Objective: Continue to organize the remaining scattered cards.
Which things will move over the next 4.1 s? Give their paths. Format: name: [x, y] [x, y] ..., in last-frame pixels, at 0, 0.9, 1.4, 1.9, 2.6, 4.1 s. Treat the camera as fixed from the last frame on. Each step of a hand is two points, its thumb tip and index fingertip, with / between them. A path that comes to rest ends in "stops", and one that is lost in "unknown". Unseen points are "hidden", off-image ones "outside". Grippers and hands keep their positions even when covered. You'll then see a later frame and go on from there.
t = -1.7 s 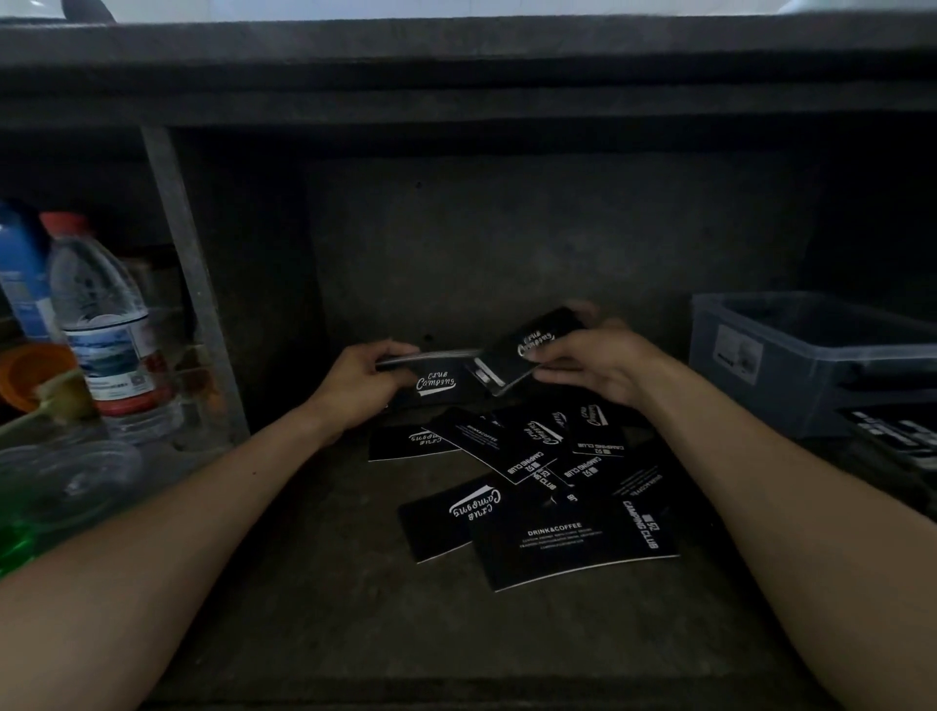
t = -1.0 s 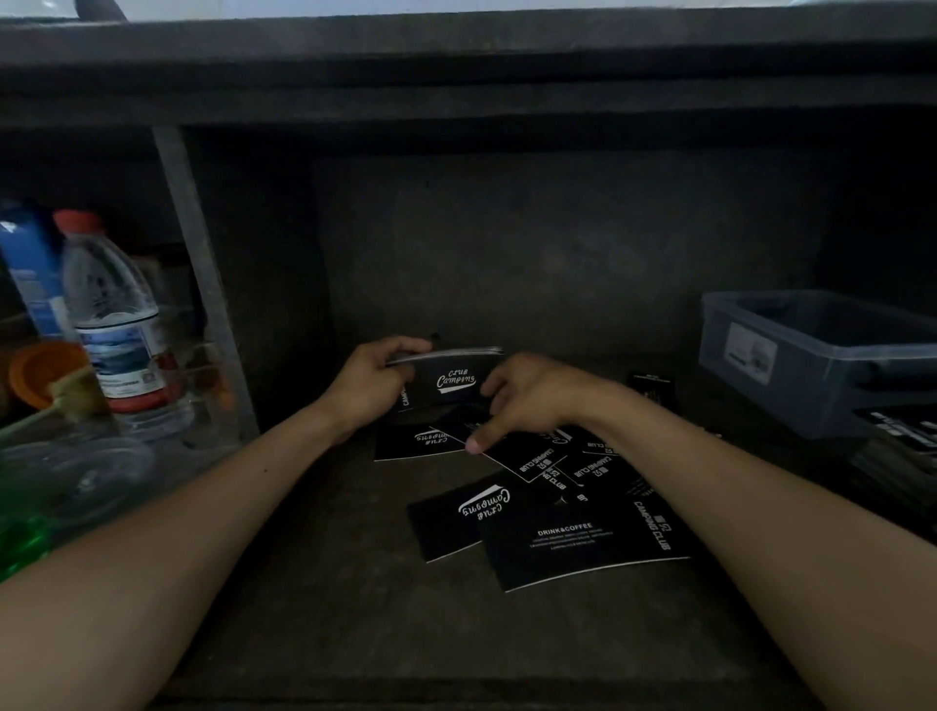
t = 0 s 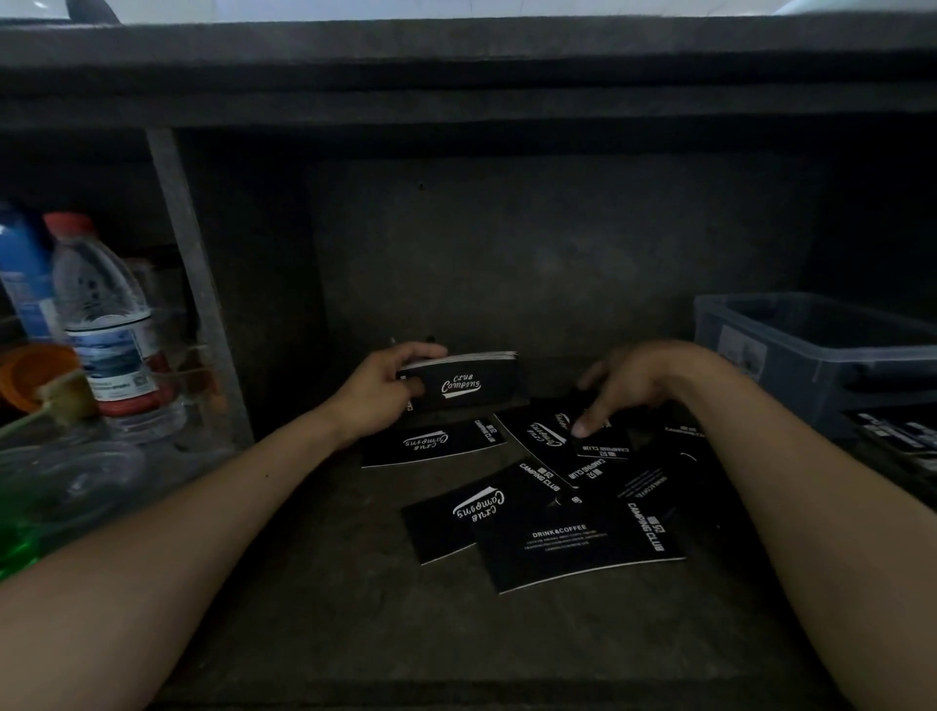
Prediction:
stack of black cards: [458, 380] [438, 385] [444, 377] [416, 385] [424, 374] [464, 382]
black printed card: [558, 441] [524, 350] [443, 380] hidden hidden hidden
black printed card: hidden [526, 437] [547, 438] [479, 370] [424, 377] hidden
black printed card: [430, 440] [430, 440] [430, 440] [430, 440] [450, 434] [465, 385]
black printed card: hidden [558, 426] [558, 426] [558, 426] [558, 426] [560, 446]
left hand: [415, 390]/[443, 354] [431, 366]/[448, 354] [401, 382]/[427, 352] [447, 362]/[440, 359] [377, 388]/[407, 354] [423, 390]/[446, 359]
right hand: [581, 434]/[585, 392] [555, 328]/[571, 317] [528, 444]/[514, 398] [513, 364]/[530, 352] [469, 452]/[457, 414] [568, 439]/[551, 417]

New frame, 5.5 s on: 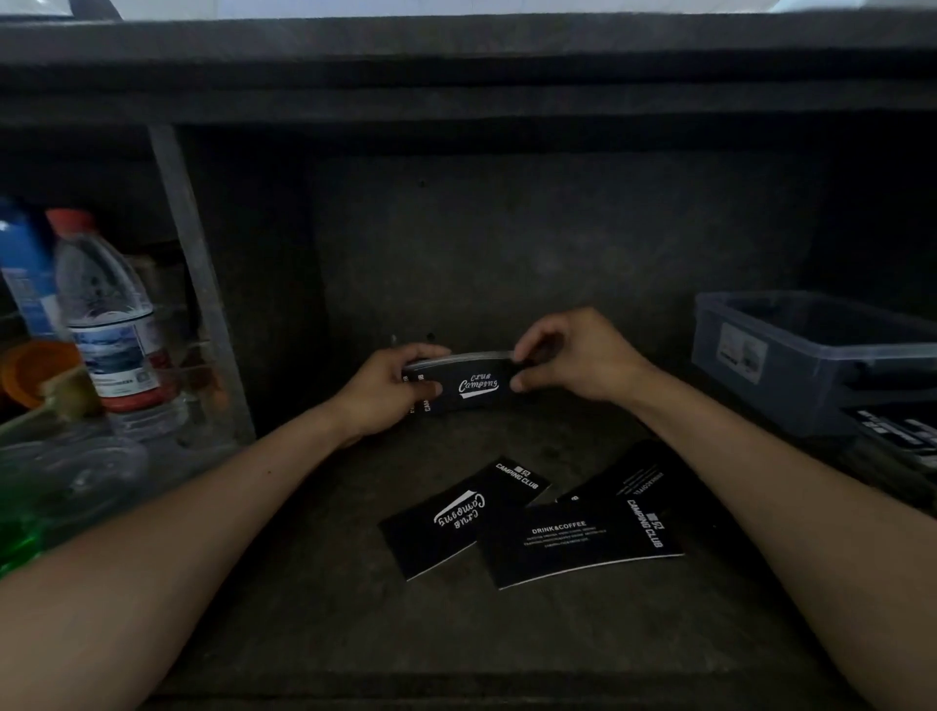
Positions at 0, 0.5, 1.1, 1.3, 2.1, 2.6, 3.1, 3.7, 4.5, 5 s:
stack of black cards: [461, 378] [458, 377] [450, 379] [458, 379] [462, 385] [465, 381] [459, 378] [457, 377] [460, 364] [509, 390]
black printed card: [460, 515] [525, 435] [542, 381] [543, 345] [469, 358] [465, 384] hidden hidden hidden hidden
black printed card: [578, 540] [578, 540] [578, 540] [578, 540] [578, 540] [519, 447] [512, 441] [502, 415] [491, 385] [511, 393]
black printed card: [630, 479] [630, 479] [630, 479] [630, 479] [630, 479] [630, 479] [630, 479] [630, 479] [630, 479] [662, 485]
left hand: [434, 391]/[446, 358] [422, 386]/[437, 352] [420, 388]/[437, 354] [429, 389]/[447, 355] [431, 380]/[444, 346] [422, 380]/[453, 354] [419, 379]/[439, 348] [420, 379]/[440, 349] [452, 390]/[450, 344] [476, 395]/[496, 362]
right hand: [511, 390]/[514, 362] [540, 454]/[520, 419] [521, 383]/[509, 328] [528, 339]/[529, 303] [543, 440]/[546, 398] [531, 456]/[499, 427] [510, 466]/[490, 428] [480, 420]/[459, 396] [539, 411]/[538, 387] [658, 498]/[630, 465]

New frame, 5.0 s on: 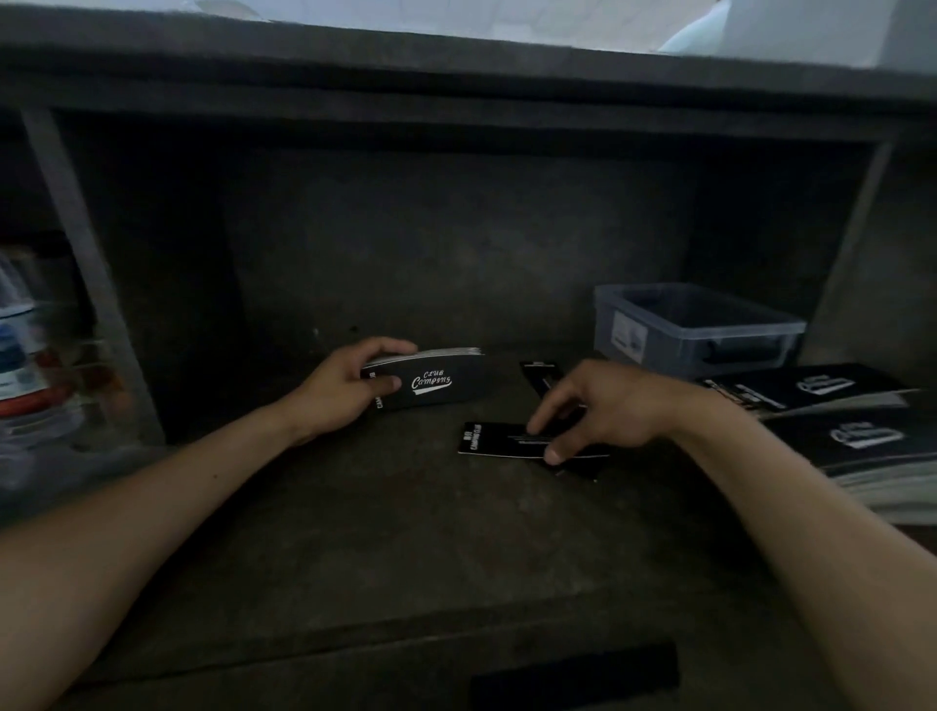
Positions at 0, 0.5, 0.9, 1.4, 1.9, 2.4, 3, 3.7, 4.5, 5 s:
stack of black cards: [425, 377] [427, 374] [415, 373] [402, 376] [416, 375] [390, 368] [394, 367] [389, 364] [397, 369] [398, 369]
black printed card: [527, 441] [440, 382] [414, 377] hidden hidden hidden hidden hidden hidden hidden
black printed card: [542, 377] [537, 377] [534, 377] [487, 316] [432, 381] [402, 374] hidden hidden hidden hidden
black printed card: hidden [569, 437] [569, 437] [569, 437] [569, 437] [498, 420] [401, 370] hidden hidden hidden
black printed card: hidden [522, 444] [522, 444] [522, 444] [522, 444] [519, 434] [516, 422] [423, 371] [402, 372] hidden
black printed card: hidden hidden hidden hidden hidden hidden [553, 457] [553, 457] [512, 403] [483, 288]
left hand: [393, 383]/[412, 351] [411, 393]/[418, 359] [368, 386]/[399, 352] [360, 394]/[383, 345] [381, 385]/[399, 346] [358, 378]/[372, 340] [353, 378]/[374, 343] [380, 380]/[383, 345] [366, 378]/[376, 342] [362, 379]/[378, 344]
right hand: [549, 462]/[528, 436] [465, 362]/[458, 359] [527, 398]/[560, 372] [513, 309]/[503, 296] [531, 372]/[510, 362] [492, 424]/[508, 407] [475, 408]/[474, 402] [458, 382]/[469, 374] [470, 392]/[443, 375] [510, 289]/[491, 298]

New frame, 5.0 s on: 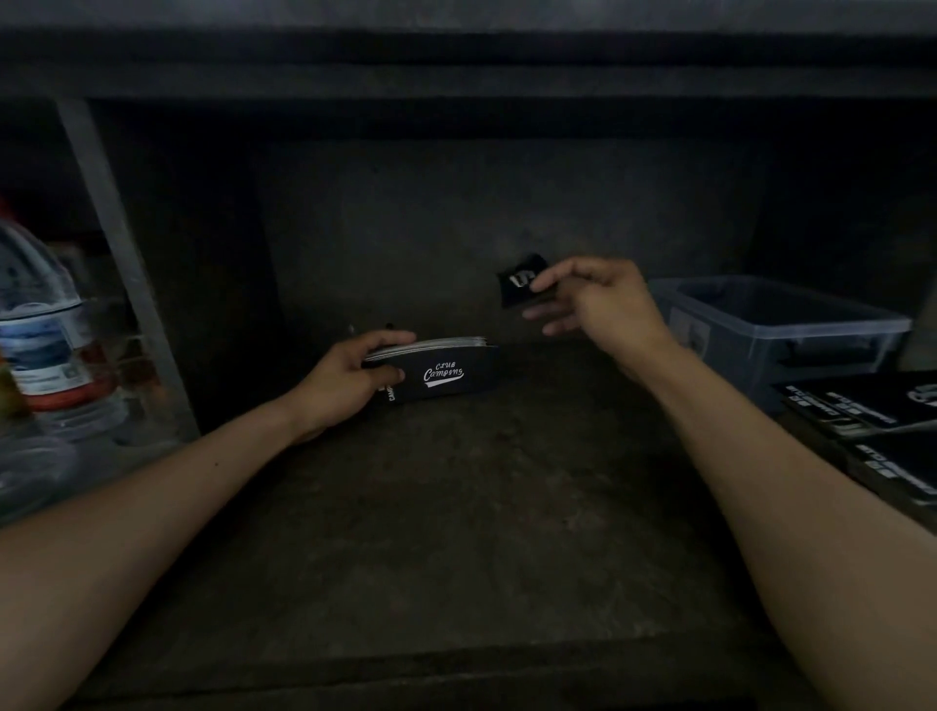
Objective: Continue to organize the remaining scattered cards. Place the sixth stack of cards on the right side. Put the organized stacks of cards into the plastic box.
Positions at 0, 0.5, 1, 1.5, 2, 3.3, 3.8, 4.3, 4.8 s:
stack of black cards: [435, 368] [440, 369] [444, 373] [537, 323] outside outside outside outside outside
black printed card: [527, 281] [461, 381] [447, 376] hidden hidden hidden hidden hidden hidden
clear plastic box: [780, 334] [780, 334] [780, 334] [780, 334] [780, 334] [722, 348] [505, 405] [526, 404] [526, 404]
left hand: [397, 378]/[414, 342] [397, 391]/[419, 337] [411, 382]/[425, 342] [489, 332]/[506, 309] [934, 405]/[900, 386] [670, 334]/[682, 326] [570, 413]/[560, 391] outside outside
right hand: [557, 282]/[536, 292] [516, 365]/[493, 348] [468, 369]/[486, 325] [588, 307]/[599, 258] outside [778, 323]/[808, 345] [607, 341]/[585, 332] outside outside

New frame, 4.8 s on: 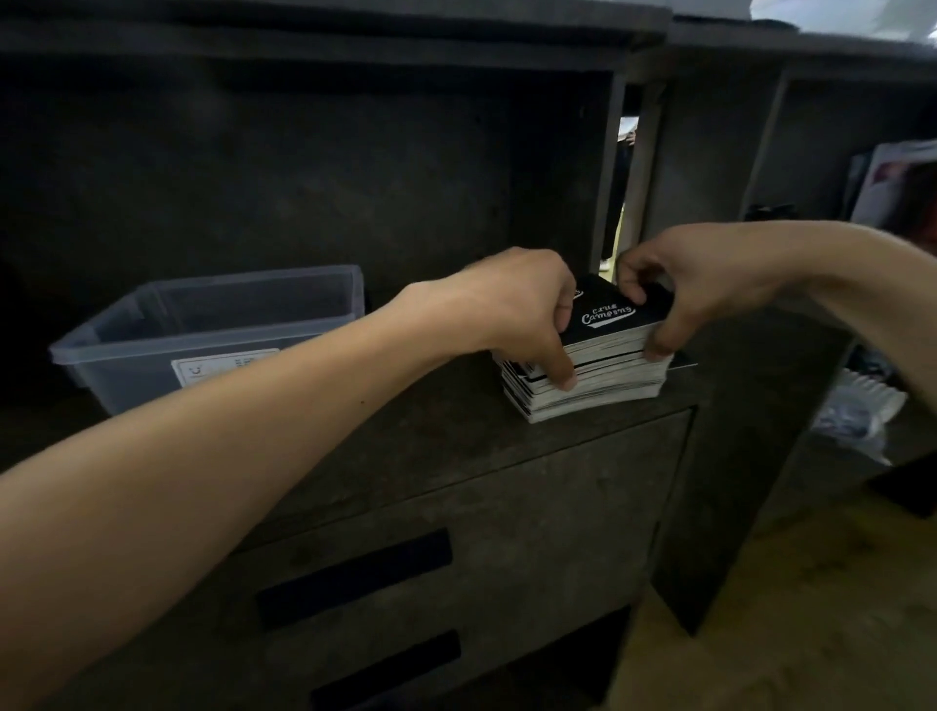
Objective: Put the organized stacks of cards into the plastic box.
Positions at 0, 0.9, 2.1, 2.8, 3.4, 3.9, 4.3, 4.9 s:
stack of black cards: [603, 325] [546, 256] [275, 368] hidden hidden hidden hidden [261, 367]
stack of black cards: [530, 301] [530, 301] [530, 301] [530, 301] [560, 308] [556, 307] [553, 306] [509, 260]
left hand: [578, 385]/[562, 332] [503, 305]/[484, 262] [222, 342]/[214, 347] [531, 317]/[520, 253] [534, 336]/[535, 305] [522, 338]/[530, 312] [521, 340]/[521, 309] [473, 294]/[474, 248]
right hand: [653, 355]/[636, 309] [594, 282]/[589, 226] [293, 323]/[306, 325] [604, 305]/[556, 264] [593, 315]/[572, 294] [592, 321]/[571, 296] [590, 323]/[573, 296] [554, 283]/[543, 236]

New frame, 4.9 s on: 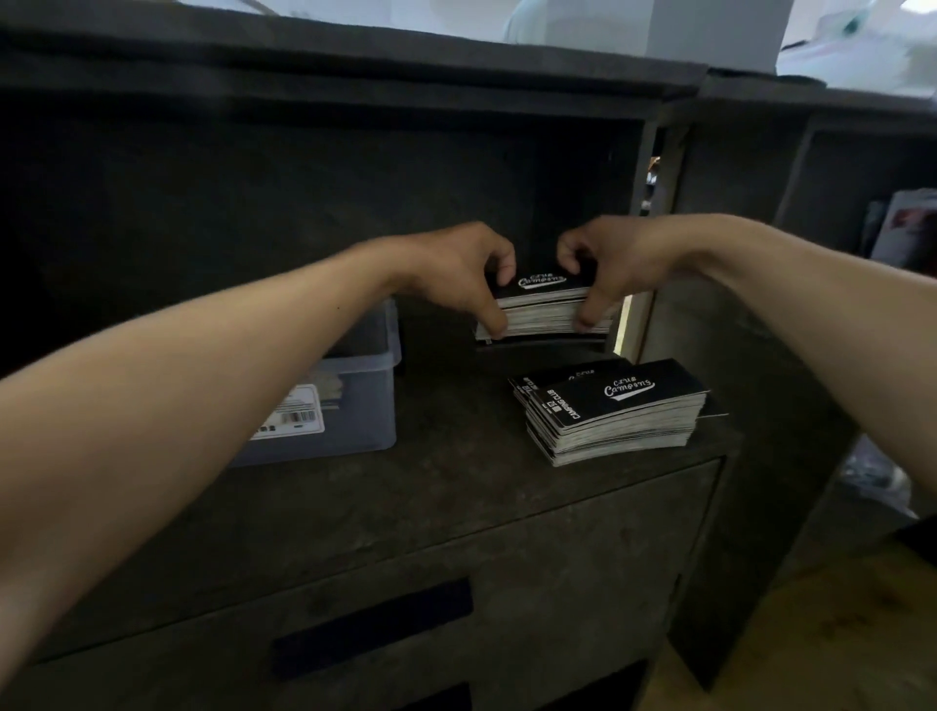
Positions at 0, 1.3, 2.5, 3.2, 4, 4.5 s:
stack of black cards: [542, 303] [270, 339] stops
thin stack of black cards: [564, 378] [564, 378] [564, 378] [542, 376] [332, 301] [270, 436]
left hand: [503, 335]/[506, 290] [232, 361]/[244, 334] [552, 372]/[551, 350] [529, 395]/[536, 375] [302, 327]/[320, 294] [228, 397]/[244, 400]
right hand: [584, 327]/[574, 280] [334, 335]/[321, 308] [611, 360]/[591, 345] [587, 375]/[572, 364] [373, 292]/[370, 279] [319, 400]/[329, 394]

